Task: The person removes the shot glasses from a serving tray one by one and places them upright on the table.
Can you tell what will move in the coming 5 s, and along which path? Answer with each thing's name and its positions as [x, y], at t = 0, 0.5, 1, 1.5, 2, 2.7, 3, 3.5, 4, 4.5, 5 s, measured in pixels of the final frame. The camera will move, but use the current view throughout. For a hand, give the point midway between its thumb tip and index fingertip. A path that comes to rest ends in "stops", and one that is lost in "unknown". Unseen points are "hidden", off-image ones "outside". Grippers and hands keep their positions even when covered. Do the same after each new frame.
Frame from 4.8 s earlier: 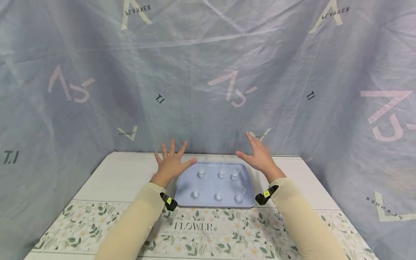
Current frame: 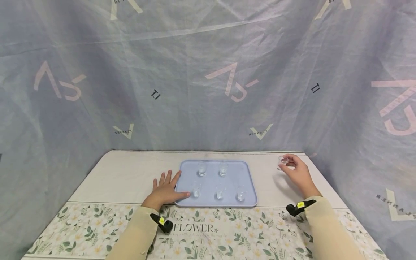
clear shot glass: [282, 163] [292, 165] [295, 169] [295, 173] stops
right hand: [282, 161] [292, 163] [297, 167] [296, 171] [296, 171] [296, 160] [291, 158] [272, 159] [258, 168] [249, 178] [245, 184]

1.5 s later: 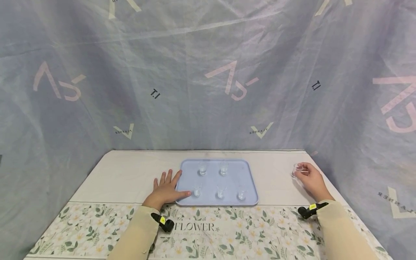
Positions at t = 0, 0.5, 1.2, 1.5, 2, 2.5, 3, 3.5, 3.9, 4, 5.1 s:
right hand: [297, 169] [297, 169] [297, 159] [291, 157] [273, 158] [259, 166] [250, 176] [246, 183] [243, 188] stops

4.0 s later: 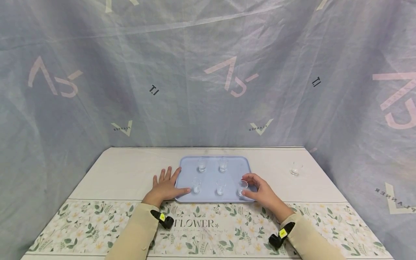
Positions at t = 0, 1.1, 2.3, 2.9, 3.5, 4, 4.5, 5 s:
clear shot glass: [242, 188] [243, 189] [251, 175] [263, 165] [269, 164] [269, 166] stops
right hand: [242, 185] [243, 187] [252, 172] [264, 163] [270, 162] [272, 164] [272, 165] [272, 161]

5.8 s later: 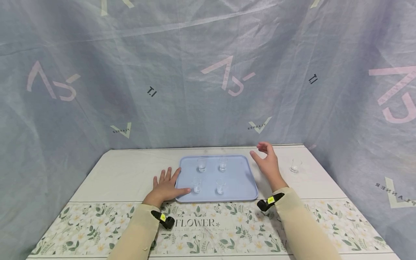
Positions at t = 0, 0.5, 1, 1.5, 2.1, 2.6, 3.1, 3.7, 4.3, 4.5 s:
clear shot glass: [222, 165] [222, 165] [222, 165] [222, 165] [223, 164] [223, 164] [225, 163] [235, 162] [258, 165] [265, 166]
right hand: [256, 148] [241, 151] [232, 156] [227, 159] [224, 161] [224, 162] [225, 162] [234, 161] [259, 163] [267, 165]

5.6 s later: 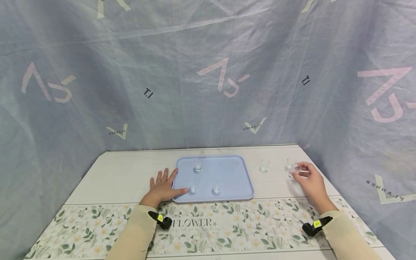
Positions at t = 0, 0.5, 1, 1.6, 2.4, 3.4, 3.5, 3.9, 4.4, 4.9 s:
right hand: [297, 169] [299, 172] [298, 174] [298, 173] [291, 156] [242, 163] [239, 164] [228, 170] [220, 178] [217, 183]

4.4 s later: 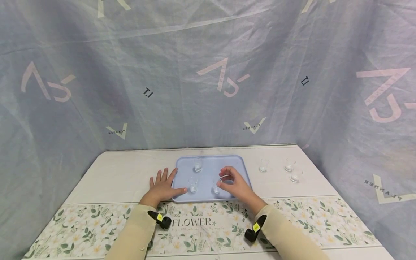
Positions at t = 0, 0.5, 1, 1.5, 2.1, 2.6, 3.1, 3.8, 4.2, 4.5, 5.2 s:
clear shot glass: [216, 187] [217, 186] [217, 186] [224, 181] [238, 170] [254, 167] [264, 167] [268, 172] [267, 176] stops
right hand: [220, 178] [217, 183] [217, 184] [223, 178] [238, 168] [255, 165] [264, 165] [270, 169] [269, 172] stops

